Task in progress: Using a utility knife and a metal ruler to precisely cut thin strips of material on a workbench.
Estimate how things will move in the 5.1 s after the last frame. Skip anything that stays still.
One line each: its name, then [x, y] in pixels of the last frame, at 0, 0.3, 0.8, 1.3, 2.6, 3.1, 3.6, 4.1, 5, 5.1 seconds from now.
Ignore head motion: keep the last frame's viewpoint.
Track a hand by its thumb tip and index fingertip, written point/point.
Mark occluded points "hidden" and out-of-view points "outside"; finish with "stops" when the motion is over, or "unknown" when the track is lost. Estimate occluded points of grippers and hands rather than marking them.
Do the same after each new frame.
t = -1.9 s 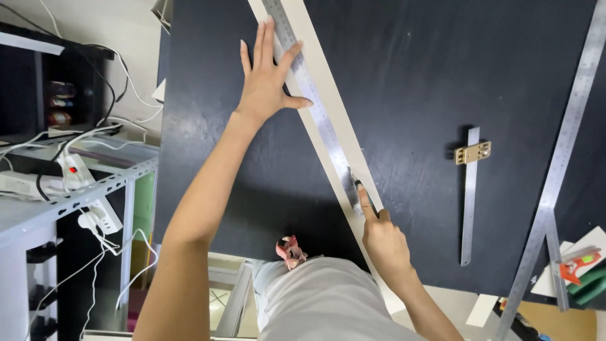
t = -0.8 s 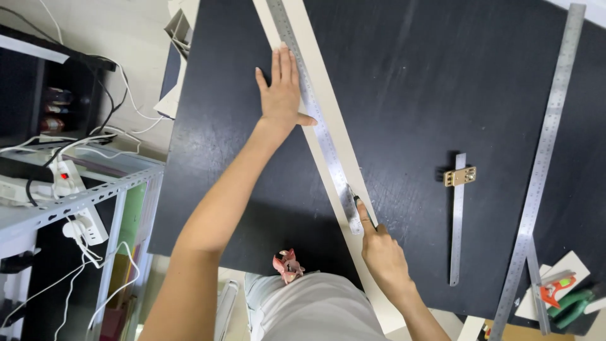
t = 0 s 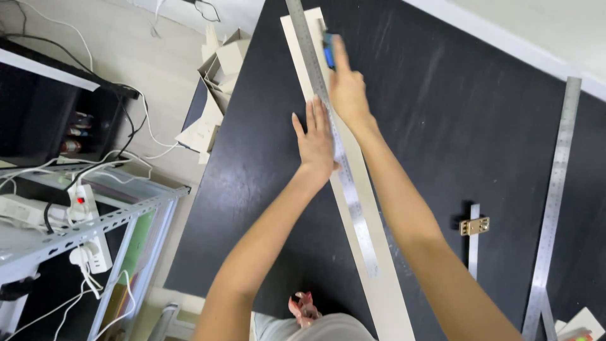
blue utility knife: [329, 49] [313, 34] [342, 117] [382, 248] [323, 62] [383, 248] [384, 147] [311, 33] [350, 144] [361, 179]
medium steel ruler: [334, 133] [332, 133] [341, 153] [343, 160] [336, 142] [342, 157] [335, 142] [332, 135] [340, 143] [340, 142]
right hand: [326, 69]/[338, 34] [320, 53]/[315, 22] [346, 148]/[342, 112] [405, 288]/[385, 246] [335, 80]/[323, 54] [408, 290]/[385, 245] [391, 162]/[386, 130] [318, 52]/[313, 20] [363, 169]/[349, 139] [385, 212]/[363, 177]

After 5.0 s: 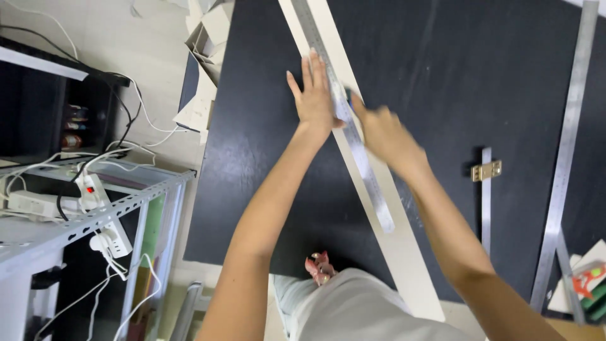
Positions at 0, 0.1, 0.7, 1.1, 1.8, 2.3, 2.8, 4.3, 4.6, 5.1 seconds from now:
blue utility knife: [352, 99] [367, 135] [410, 210] [429, 170] [380, 155] [390, 189] [389, 185] outside outside [359, 118]
medium steel ruler: [341, 102] [341, 101] [339, 108] [340, 114] [340, 114] [345, 124] [346, 120] [335, 102] [337, 106] [343, 115]
left hand: [342, 126]/[321, 60] [343, 127]/[320, 58] [341, 129]/[319, 62] [345, 143]/[322, 81] [343, 134]/[320, 75] [345, 133]/[320, 73] [346, 131]/[323, 69] stops
right hand: [368, 124]/[351, 93] [394, 166]/[369, 133] [422, 227]/[417, 195] [427, 188]/[423, 199] [391, 178]/[388, 150] [403, 218]/[396, 190] [415, 225]/[394, 188] outside [315, 0]/outside [381, 141]/[362, 112]

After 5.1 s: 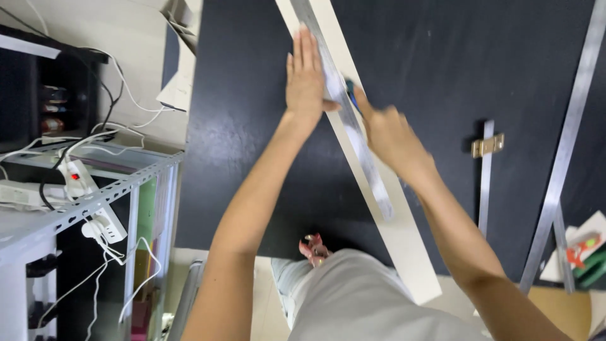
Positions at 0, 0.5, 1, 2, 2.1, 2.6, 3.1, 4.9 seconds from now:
blue utility knife: [353, 95] [401, 192] [345, 3] [472, 236] [476, 274] [447, 249] [450, 269] [411, 262]
medium steel ruler: [336, 90] [341, 93] [330, 85] [350, 122] [356, 142] [366, 185] [352, 192] [351, 177]
wide cream cardboard strip: [358, 125] [358, 125] [358, 125] [366, 142] [370, 146] [354, 135] [342, 151] [362, 164]
left hand: [337, 111]/[312, 36] [337, 106]/[314, 32] [342, 95]/[313, 59] [355, 123]/[336, 84] [362, 156]/[348, 118] [363, 203]/[359, 167] [372, 214]/[365, 182] [352, 178]/[338, 152]
right hand: [378, 119]/[356, 87] [433, 229]/[406, 191] [359, 30]/outside [453, 246]/[461, 252] [454, 279]/[467, 284] [431, 265]/[441, 263] [439, 288]/[446, 270] [419, 281]/[423, 267]

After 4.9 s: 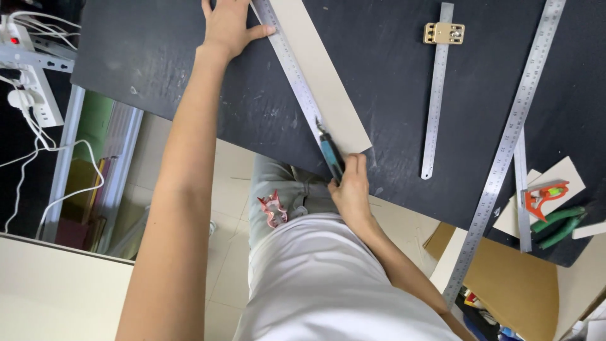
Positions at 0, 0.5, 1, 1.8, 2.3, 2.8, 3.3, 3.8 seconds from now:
blue utility knife: [330, 154] [360, 150] [359, 154] [358, 146] [357, 143] [358, 143] [355, 141] outside
medium steel ruler: [273, 33] [280, 45] [288, 56] [287, 38] [287, 39] [296, 53] [297, 57] [289, 44]
right hand: [337, 181]/[341, 160] [366, 174]/[366, 147] [370, 177]/[366, 149] [375, 176]/[364, 146] [378, 175]/[363, 144] [375, 175]/[361, 143] [374, 171]/[360, 140] outside

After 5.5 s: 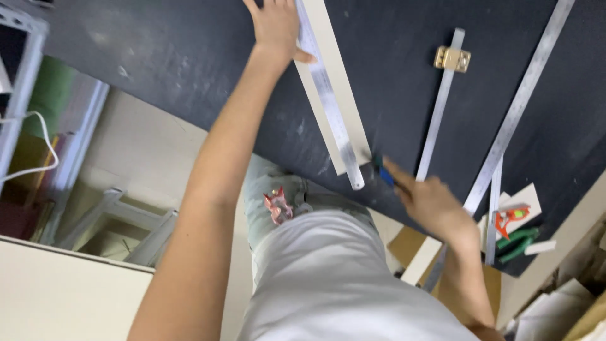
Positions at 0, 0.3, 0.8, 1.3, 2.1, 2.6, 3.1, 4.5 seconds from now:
blue utility knife: [383, 171] outside outside outside outside outside [374, 191] [376, 187]
medium steel ruler: hidden [308, 51] [308, 56] [311, 63] [305, 48] [308, 53] [313, 57] [308, 53]
right hand: [392, 181]/[379, 151] [320, 5]/outside outside [315, 37]/[305, 3] [332, 7]/outside [309, 13]/outside [402, 231]/[379, 193] [393, 204]/[377, 179]

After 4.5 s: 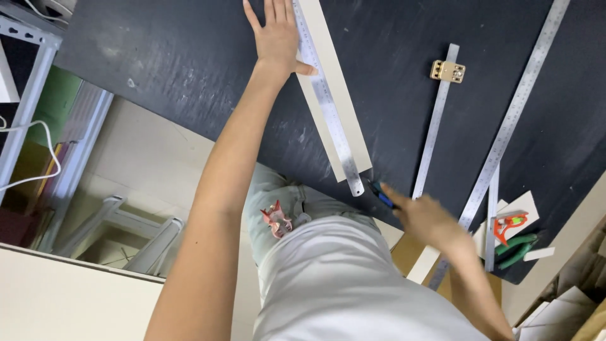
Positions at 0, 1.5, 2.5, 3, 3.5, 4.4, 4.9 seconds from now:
blue utility knife: [381, 194] [361, 70] [370, 151] [368, 184] [398, 186] [357, 119] [334, 66]
medium steel ruler: [313, 66] [305, 47] [306, 52] [310, 62] [344, 56] outside outside
wide cream cardboard strip: [318, 43] [294, 2] [299, 3] outside outside [309, 5] [316, 20]
thin cream cardboard strip: hidden [310, 11] [456, 79] stops
left hand: [313, 72]/outside [324, 100]/[297, 22] [323, 89]/[301, 32] outside outside outside [291, 3]/outside
right hand: [397, 211]/[381, 187] [344, 105]/[365, 96] [351, 186]/[377, 167] [356, 204]/[372, 198] [356, 192]/[369, 188] [324, 126]/[342, 117] [334, 91]/[344, 62]

